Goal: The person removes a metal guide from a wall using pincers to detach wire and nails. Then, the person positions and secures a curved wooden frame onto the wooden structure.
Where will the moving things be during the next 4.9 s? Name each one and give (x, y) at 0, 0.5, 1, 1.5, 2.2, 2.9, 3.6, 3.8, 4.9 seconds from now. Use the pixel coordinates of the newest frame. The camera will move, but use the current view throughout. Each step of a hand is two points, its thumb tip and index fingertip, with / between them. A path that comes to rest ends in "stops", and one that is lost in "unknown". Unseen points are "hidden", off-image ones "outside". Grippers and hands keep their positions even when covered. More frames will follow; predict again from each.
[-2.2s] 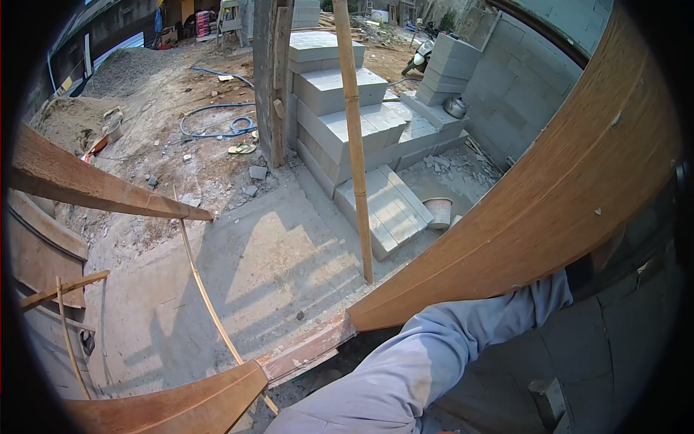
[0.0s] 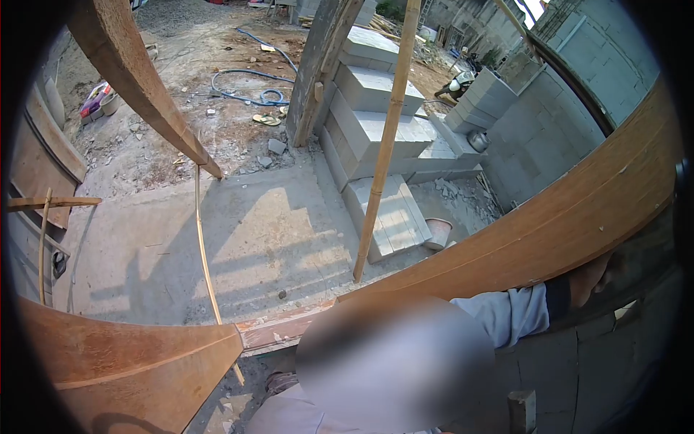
long grey metal guide bar: hidden hidden hidden hidden (633, 212) (648, 194) (634, 205) (629, 217) hidden
bunch of nails with tie wire: hidden hidden hidden hidden (590, 276) (592, 282) (616, 317) (571, 430) outside

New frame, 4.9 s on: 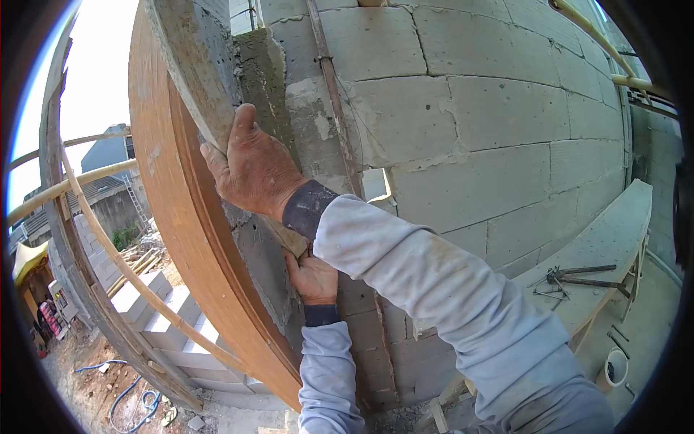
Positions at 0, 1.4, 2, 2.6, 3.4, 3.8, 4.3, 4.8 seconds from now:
long grey metal guide bar: (217, 119) (298, 304) outside hidden hidden hidden hidden hidden
left hand: (284, 250)/(299, 228) (310, 359)/(302, 330) outside unknown
right hand: (211, 148)/(241, 122) (317, 368)/(341, 339) outside unknown

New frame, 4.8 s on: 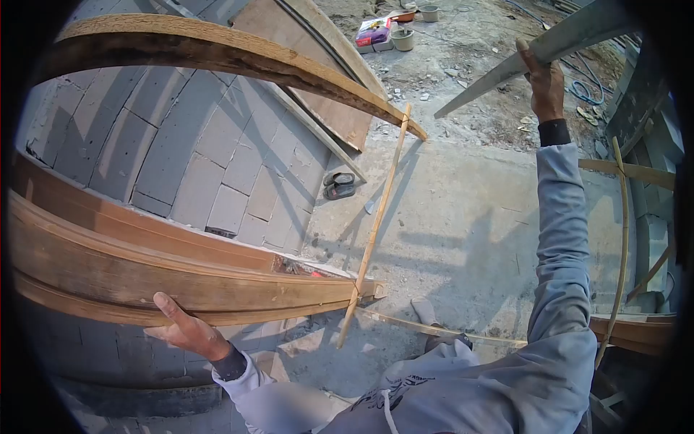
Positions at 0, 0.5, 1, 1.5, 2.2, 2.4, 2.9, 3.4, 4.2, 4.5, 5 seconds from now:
long grey metal guide bar: (531, 56) (378, 13) (548, 80) (611, 199) (597, 263) (613, 295) (633, 277) (628, 276) (627, 276) (625, 276) (631, 278)
left hand: (156, 293)/(141, 304) (158, 310)/(140, 317) (271, 191)/(223, 186) (317, 265)/(253, 237) (528, 320)/(574, 276) (596, 317)/(631, 278) (612, 284)/(627, 254) (606, 284)/(622, 256) (603, 283)/(616, 258) (601, 278)/(613, 255) (601, 275)/(609, 250)
right hand: (520, 48)/(524, 47) (352, 39)/(359, 35) (463, 73)/(471, 76) (507, 131)/(508, 132) (479, 185)/(479, 182) (500, 229)/(502, 219) (633, 322)/(625, 305) (614, 312)/(616, 308) (607, 341)/(593, 341) (612, 350)/(599, 337) (654, 325)/(655, 315)

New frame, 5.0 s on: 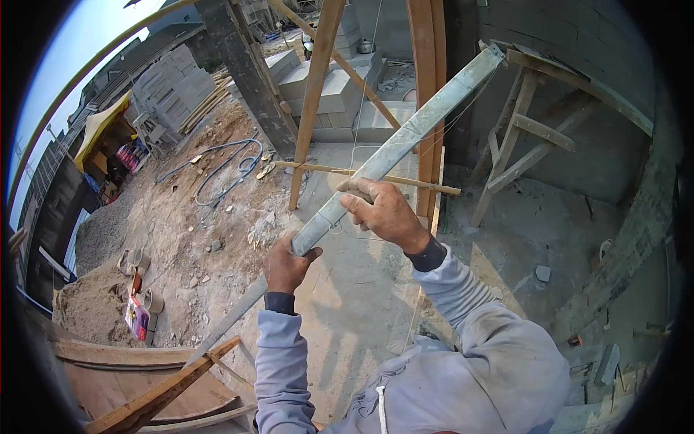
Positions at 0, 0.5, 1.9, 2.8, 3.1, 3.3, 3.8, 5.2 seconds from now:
long grey metal guide bar: (331, 214) (271, 198) (250, 220) (204, 177) (158, 133) (69, 150) (105, 328) hidden
thin white string: (423, 141) (313, 157) (301, 171) (429, 212) hidden hidden hidden hidden
left hand: (320, 253)/(304, 242) (283, 233)/(265, 219) (272, 245)/(253, 233) (214, 251)/(201, 248) (183, 274)/(170, 271) (148, 294)/(137, 294) (147, 294)/(130, 300) unknown
right hand: (344, 200)/(344, 194) (331, 197)/(324, 202) (297, 184)/(300, 202) (488, 156)/(479, 192) (418, 208)/(410, 227) (391, 204)/(391, 209) (238, 279)/(238, 226) unknown

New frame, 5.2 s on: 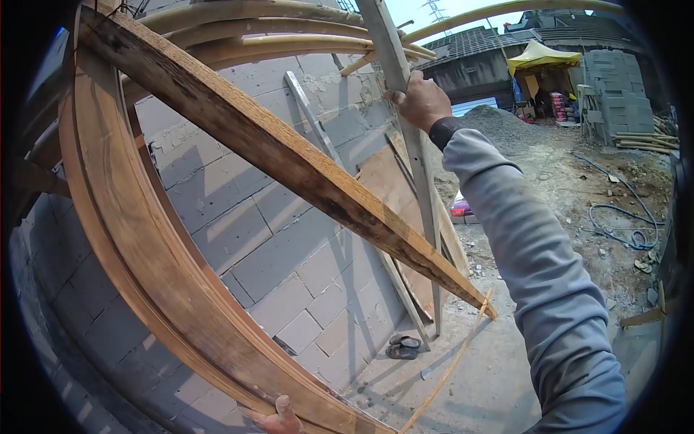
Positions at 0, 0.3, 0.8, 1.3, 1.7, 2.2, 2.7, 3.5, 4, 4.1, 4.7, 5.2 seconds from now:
long grey metal guide bar: (410, 130) (382, 150) (381, 262) (279, 223) (279, 223) (279, 223) (279, 223) (284, 427) (274, 412) (272, 415) (252, 414) (239, 368)
left hand: (278, 397)/(248, 393) (277, 394)/(250, 391) (281, 412)/(258, 416) (283, 404)/(240, 400) (280, 402)/(244, 394) (284, 393)/(248, 385) (304, 431)/(287, 410) outside outside outside outside (220, 386)/(230, 378)
right hand: (388, 95)/(411, 86) (374, 167)/(387, 154) (343, 213)/(344, 205) (363, 215)/(364, 210) (389, 344)/(389, 341) (410, 414)/(411, 403) outside outside/(318, 431) (327, 428)/(329, 428) (323, 424)/(321, 423) (310, 404)/(305, 398) (350, 348)/(351, 335)

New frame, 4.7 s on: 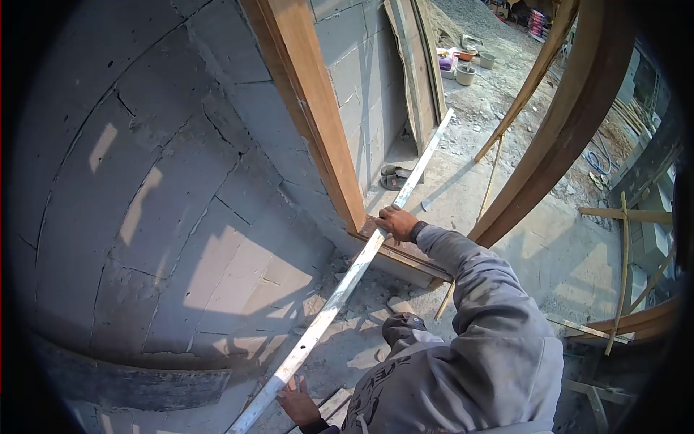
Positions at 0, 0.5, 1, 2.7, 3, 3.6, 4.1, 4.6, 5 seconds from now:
long grey metal guide bar: (363, 260) (368, 170) (371, 143) hidden hidden hidden outside stops
left hand: (280, 389)/(272, 375) (335, 220)/(317, 210) (402, 151)/(382, 137) unknown
right hand: (387, 230)/(378, 224) (415, 154)/(414, 139) (409, 152)/(414, 135) unknown

